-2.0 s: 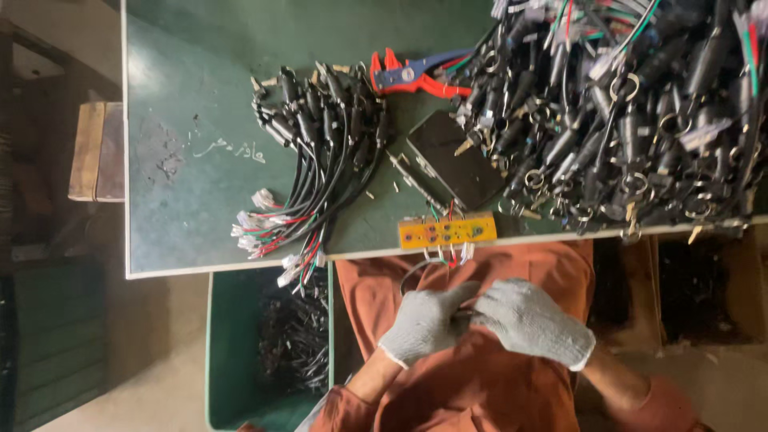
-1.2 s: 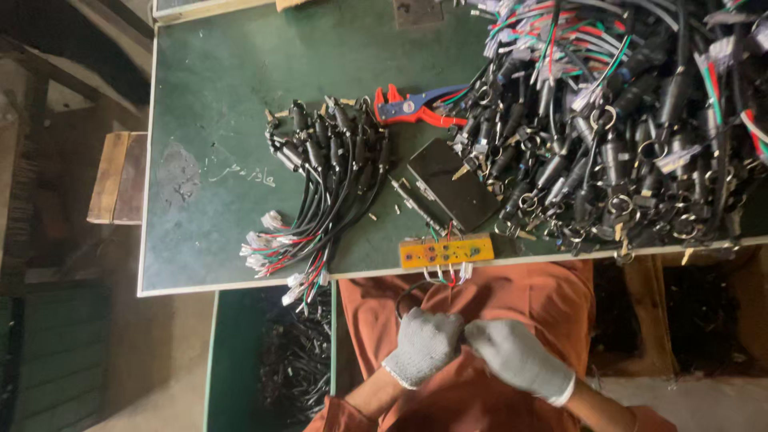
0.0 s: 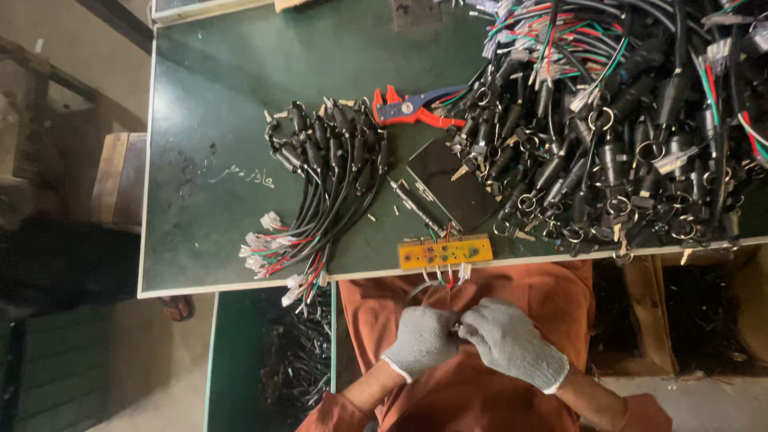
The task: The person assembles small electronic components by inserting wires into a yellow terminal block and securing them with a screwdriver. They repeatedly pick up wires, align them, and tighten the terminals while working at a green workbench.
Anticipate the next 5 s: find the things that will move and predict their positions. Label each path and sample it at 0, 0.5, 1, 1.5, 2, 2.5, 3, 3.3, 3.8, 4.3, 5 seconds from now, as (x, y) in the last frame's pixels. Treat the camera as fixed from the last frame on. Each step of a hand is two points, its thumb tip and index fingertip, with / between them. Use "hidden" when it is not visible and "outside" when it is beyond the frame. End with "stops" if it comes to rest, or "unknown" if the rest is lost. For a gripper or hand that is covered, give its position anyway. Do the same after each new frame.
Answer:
black ignition switch with cable: (451, 328) (450, 328) (461, 332) (436, 317) (451, 317) (461, 323) (449, 320) (467, 324) (462, 339) (356, 179) hidden
pair of keys on a ring: hidden hidden hidden (529, 310) (506, 307) (481, 332) (483, 327) (488, 326) hidden hidden hidden
left hand: (463, 336)/(457, 330) (454, 337)/(457, 298) (462, 330)/(452, 328) (444, 316)/(444, 317) (457, 311)/(467, 308) (470, 325)/(469, 321) (459, 321)/(468, 308) (476, 321)/(464, 317) (496, 358)/(505, 322) (364, 215)/(347, 193) (374, 235)/(365, 210)
right hand: (468, 337)/(474, 332) (461, 328)/(469, 334) (467, 312)/(475, 342) (524, 322)/(520, 314) (489, 306)/(485, 303) (477, 327)/(477, 318) (477, 319)/(477, 312) (476, 324)/(482, 324) (522, 286)/(523, 301) (489, 163)/(503, 162) (457, 318)/(464, 333)

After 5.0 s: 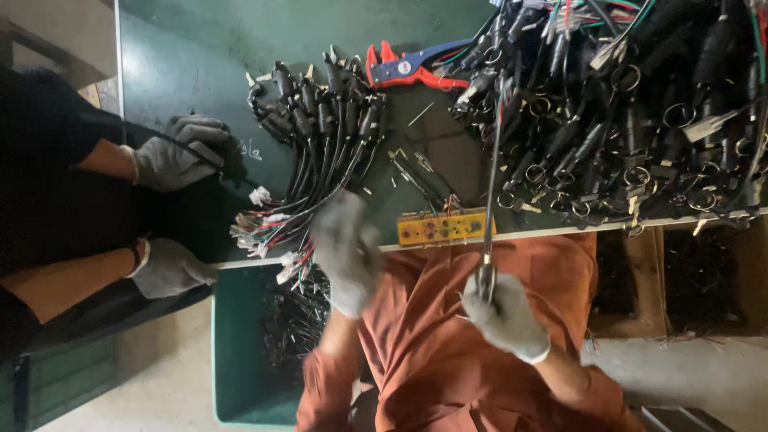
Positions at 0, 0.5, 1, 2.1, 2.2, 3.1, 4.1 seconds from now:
black ignition switch with cable: (486, 278) (479, 289) (487, 264) (489, 250) (488, 246) (475, 255) (469, 259)
left hand: (372, 220)/(360, 193) (477, 274)/(479, 255) (469, 264)/(467, 255) (463, 240)/(458, 245) (462, 236)/(457, 242) (449, 241)/(444, 252) (432, 250)/(428, 254)
right hand: (463, 302)/(472, 316) (459, 297)/(456, 286) (481, 263)/(480, 249) (478, 236)/(477, 239) (476, 234)/(475, 236) (457, 248)/(459, 247) (454, 250)/(457, 255)

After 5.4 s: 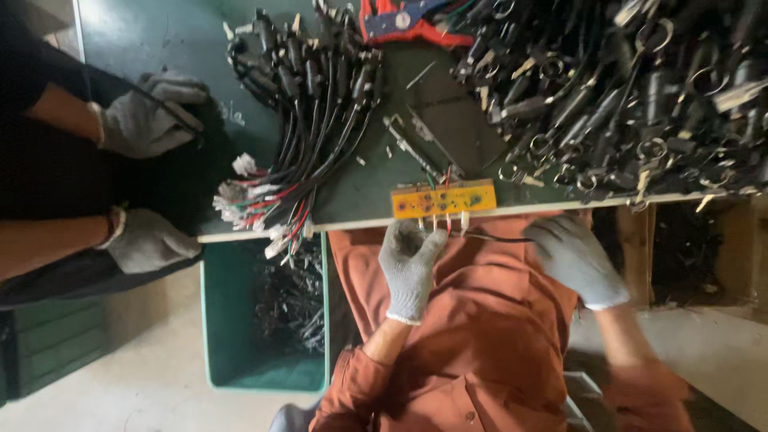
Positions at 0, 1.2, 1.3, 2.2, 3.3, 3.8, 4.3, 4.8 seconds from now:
black ignition switch with cable: (540, 242) (443, 280) (439, 276) (451, 285) (308, 127) hidden hidden hidden
black ignition switch with cable: hidden hidden hidden hidden (523, 111) (437, 301) (485, 262) (472, 262)
pair of keys on a ring: hidden (477, 283) (511, 267) (476, 281) hidden hidden hidden hidden
left hand: (440, 234)/(423, 236) (458, 269)/(457, 269) (451, 270)/(460, 265) (456, 282)/(454, 256) (331, 168)/(305, 142) (426, 266)/(431, 227) (460, 259)/(456, 247) (453, 256)/(452, 236)
right hand: (536, 241)/(535, 230) (470, 283)/(466, 265) (494, 255)/(490, 252) (473, 277)/(468, 278) (502, 121)/(544, 121) (436, 321)/(436, 315) (480, 261)/(478, 232) (478, 239)/(467, 245)

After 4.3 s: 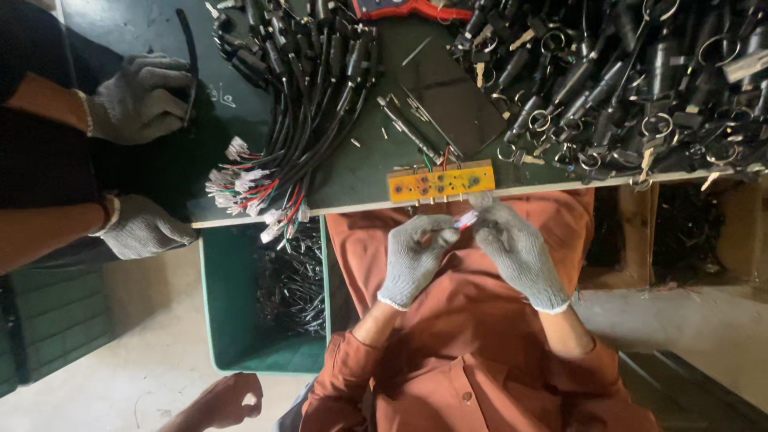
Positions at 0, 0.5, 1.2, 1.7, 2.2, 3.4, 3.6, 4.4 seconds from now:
black ignition switch with cable: (482, 235) (470, 236) (473, 218) (471, 210) (467, 205) (446, 210) stops
left hand: (457, 233)/(453, 221) (449, 230)/(449, 209) (451, 203)/(446, 210) (440, 197)/(437, 199) (438, 193)/(437, 197) (430, 218)/(428, 213) stops
right hand: (477, 235)/(476, 205) (476, 213)/(465, 220) (465, 205)/(463, 210) (463, 195)/(461, 200) (466, 191)/(464, 194) (436, 120)/(466, 44) (426, 111)/(456, 45) (431, 110)/(457, 49)

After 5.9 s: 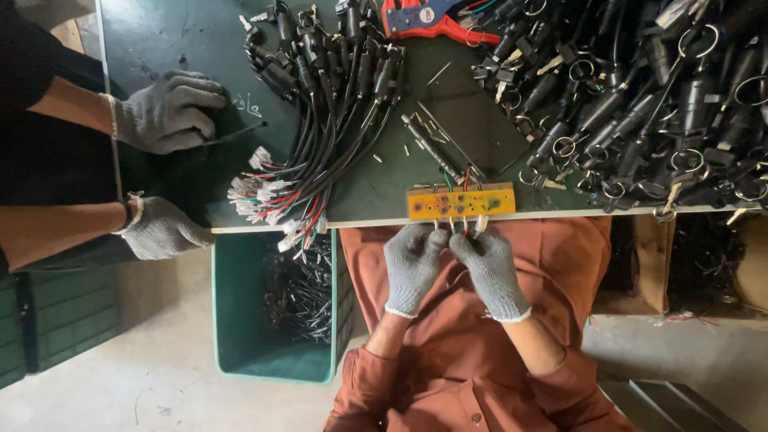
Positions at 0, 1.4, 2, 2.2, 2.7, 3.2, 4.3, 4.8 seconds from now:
black ignition switch with cable: (470, 242) (576, 251) (466, 305) (471, 300) (471, 282) (463, 289) (375, 319) (327, 98)
pair of keys on a ring: hidden hidden hidden (488, 304) (507, 284) (509, 290) hidden hidden
left hand: (444, 231)/(438, 238) (448, 231)/(449, 243) (475, 298)/(485, 277) (470, 296)/(476, 282) (482, 287)/(488, 267) (472, 284)/(482, 278) (417, 273)/(410, 243) (347, 151)/(325, 119)
right hand: (456, 240)/(455, 243) (580, 251)/(570, 231) (487, 325)/(477, 310) (488, 316)/(485, 309) (496, 285)/(489, 262) (497, 283)/(502, 285) (544, 253)/(551, 231) outside

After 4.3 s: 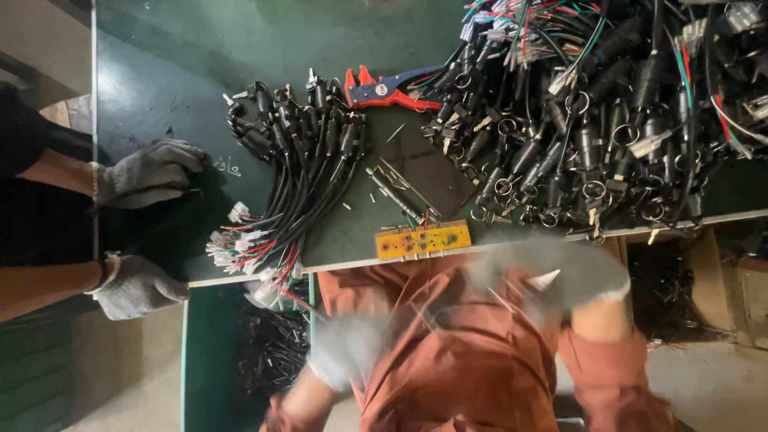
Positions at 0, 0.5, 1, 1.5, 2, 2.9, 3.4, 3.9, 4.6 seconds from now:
black ignition switch with cable: (342, 336) (297, 155) (295, 155) (297, 152) hidden hidden hidden hidden hidden
black ignition switch with cable: hidden hidden (504, 108) (499, 202) (449, 288) (450, 279) (448, 279) (452, 273) (443, 275)
left hand: (378, 294)/(369, 264) (315, 197)/(295, 171) (317, 196)/(296, 170) (320, 193)/(298, 172) (436, 288)/(442, 281) (430, 282)/(427, 277) (433, 269)/(430, 270) (432, 259)/(433, 261) (421, 265)/(419, 265)
right hand: (487, 272)/(491, 253) (428, 67)/(462, 45) (473, 128)/(480, 127) (483, 199)/(490, 196) (432, 291)/(426, 272) (453, 270)/(455, 270) (446, 265)/(446, 273) (450, 260)/(449, 265) (433, 271)/(432, 264)

